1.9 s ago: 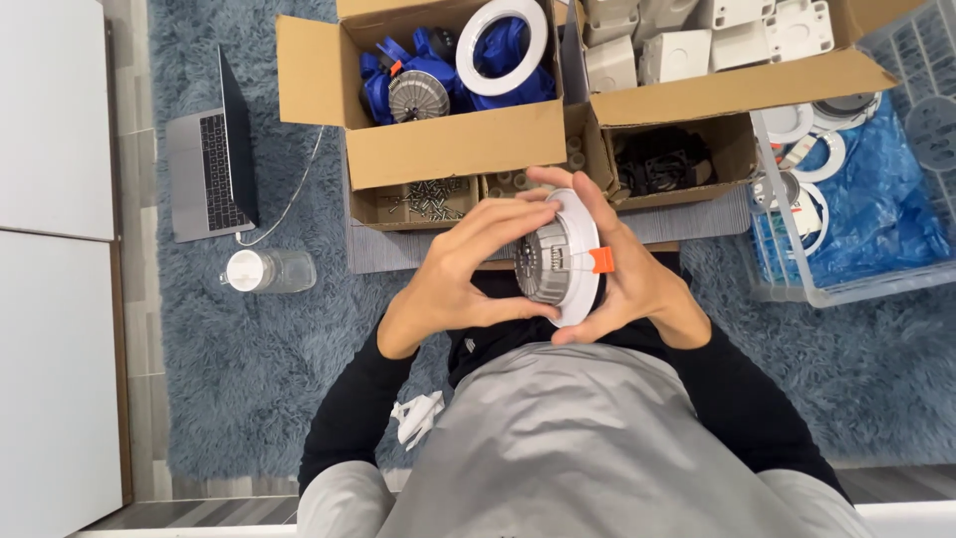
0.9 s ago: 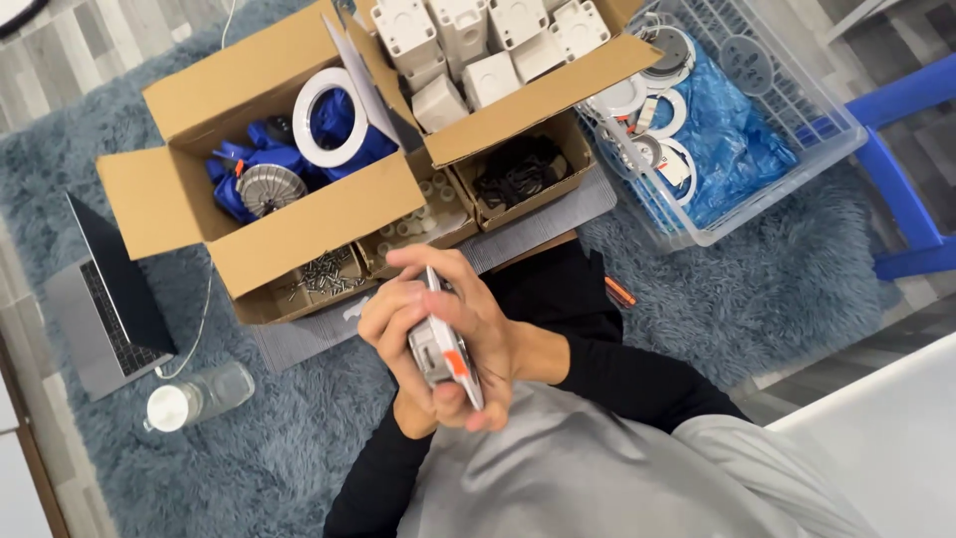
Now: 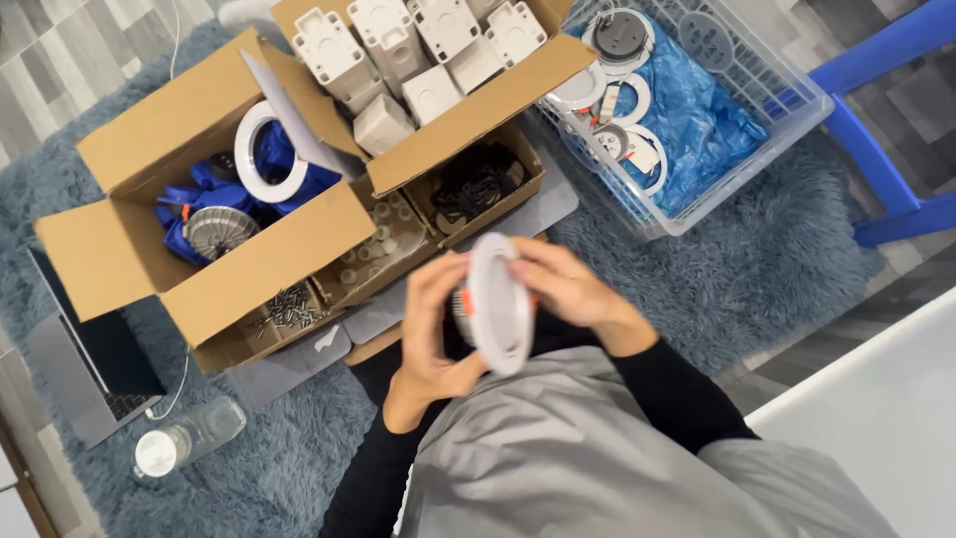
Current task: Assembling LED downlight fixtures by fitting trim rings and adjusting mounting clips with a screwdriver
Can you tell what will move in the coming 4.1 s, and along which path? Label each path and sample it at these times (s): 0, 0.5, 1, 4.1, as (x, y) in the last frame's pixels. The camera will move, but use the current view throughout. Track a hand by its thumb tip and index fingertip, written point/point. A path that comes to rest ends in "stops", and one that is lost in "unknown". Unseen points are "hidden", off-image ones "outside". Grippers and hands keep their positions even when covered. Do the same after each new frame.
white downlight with orange clips: (496, 303) (680, 66) (636, 35) (559, 81)
left hand: (507, 355)/(464, 268) (550, 335)/(557, 314) (539, 353)/(540, 334) (290, 191)/(263, 162)
right hand: (520, 258)/(492, 245) (706, 79)/(700, 85) (653, 40)/(658, 40) (458, 361)/(435, 330)

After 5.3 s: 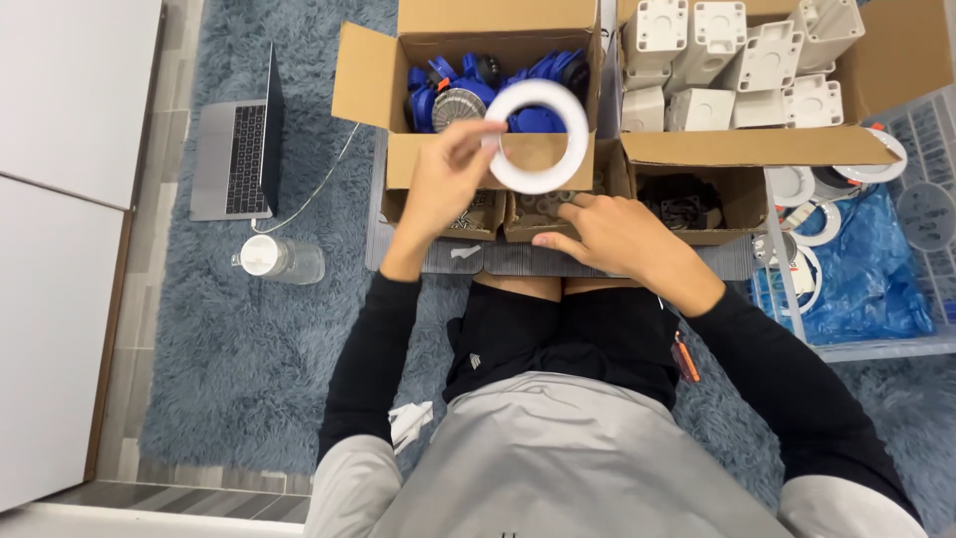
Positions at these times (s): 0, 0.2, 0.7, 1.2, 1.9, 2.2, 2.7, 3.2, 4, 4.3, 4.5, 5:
white trim ring: (535, 136) (526, 163) (529, 172) (532, 167) (532, 167) (534, 170) (534, 172) (534, 171) (548, 193) stops
white diffuser disc: hidden (563, 211) (612, 199) (572, 225) (528, 165) (528, 169) (530, 171) (532, 172) (545, 193) stops
left hand: (494, 146)/(505, 121) (489, 172)/(502, 149) (493, 186)/(499, 166) (585, 263)/(590, 211) (536, 198)/(526, 161) (535, 203)/(530, 166) (532, 192)/(532, 169) (528, 194)/(530, 171) (550, 228)/(540, 195) (550, 229)/(541, 200) (552, 228)/(541, 198) (464, 119)/(475, 94)
right hand: (538, 238)/(560, 223) (576, 222)/(569, 219) (629, 194)/(634, 168) (592, 221)/(601, 193) (561, 292)/(550, 286) (539, 322)/(529, 325) (542, 316)/(534, 328) stops

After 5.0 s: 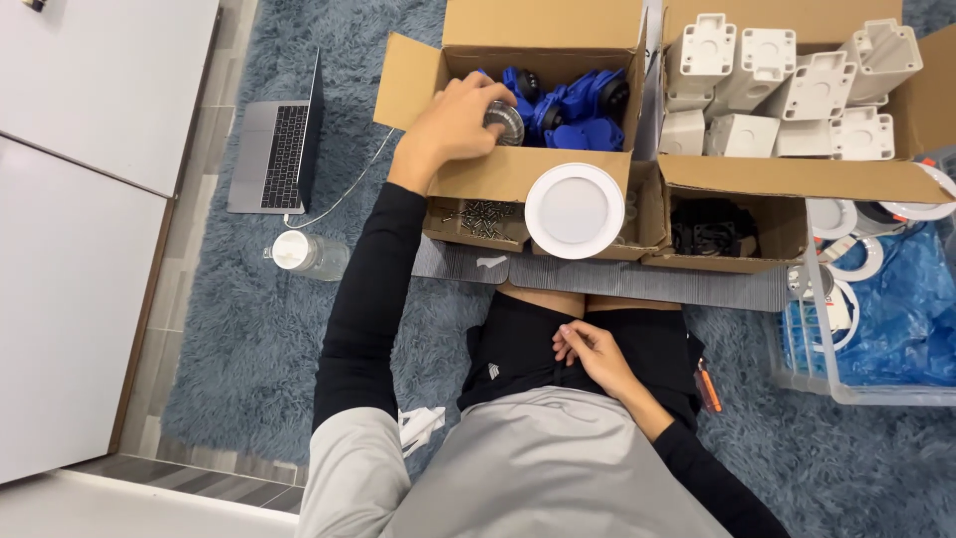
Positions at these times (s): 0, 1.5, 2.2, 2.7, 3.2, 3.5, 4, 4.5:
grey finned lamp housing: (500, 124) (585, 196) (574, 208) stops
left hand: (500, 130)/(512, 106) (576, 199)/(581, 149) (563, 215)/(564, 177) (562, 216)/(564, 177) (561, 216)/(561, 179) (560, 219)/(570, 176) (574, 247)/(607, 185) (575, 249)/(605, 183)
right hand: (563, 329)/(553, 342) (624, 203)/(629, 171) (605, 214)/(602, 191) (604, 215)/(601, 193) (602, 216)/(601, 194) (602, 216)/(602, 194) (606, 214)/(604, 193) (622, 224)/(630, 187)

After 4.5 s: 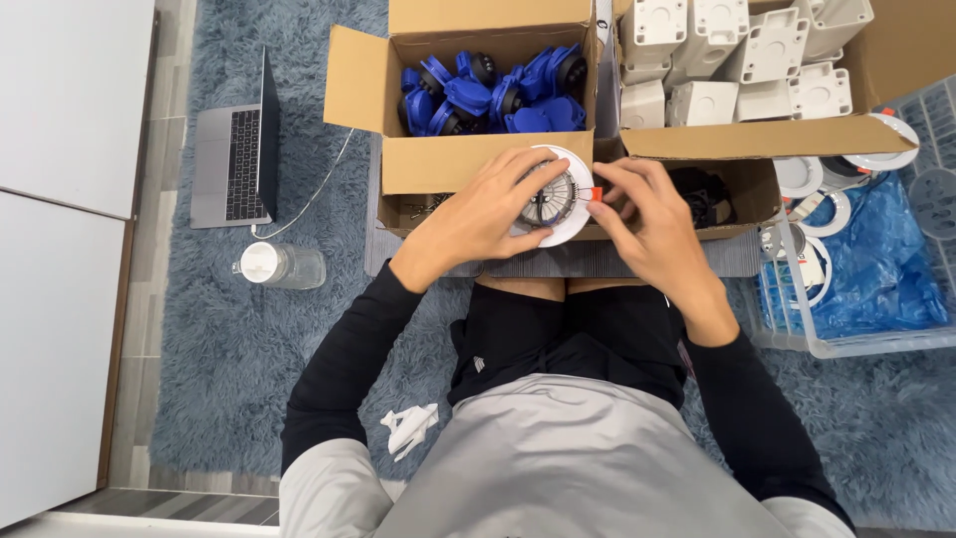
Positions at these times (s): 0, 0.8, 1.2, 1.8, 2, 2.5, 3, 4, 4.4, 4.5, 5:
white trim ring: (547, 196) (606, 271) (606, 279) (610, 302) (609, 299) (619, 308) (651, 322) (656, 310) (711, 328) (794, 318) (824, 177)
white diffuser disc: hidden hidden hidden hidden hidden hidden hidden hidden (710, 328) (793, 318) (824, 177)
grey finned lamp housing: (545, 194) (575, 275) (579, 282) (583, 307) (583, 306) (592, 316) (626, 323) (633, 307) (697, 321) (779, 313) hidden
left hand: (546, 235)/(569, 164) (587, 326)/(590, 230) (598, 338)/(590, 242) (604, 350)/(592, 258) (600, 345)/(589, 256) (612, 367)/(598, 272) (635, 363)/(633, 281) (652, 359)/(645, 262) (674, 365)/(691, 297) (667, 369)/(689, 317) (623, 436)/(636, 410)
right hand: (590, 205)/(595, 167) (584, 353)/(613, 187) (592, 364)/(606, 208) (600, 379)/(609, 227) (607, 372)/(608, 225) (645, 358)/(619, 235) (662, 395)/(660, 255) (703, 318)/(665, 228) (759, 313)/(749, 296) (841, 308)/(840, 295) (841, 195)/(844, 193)

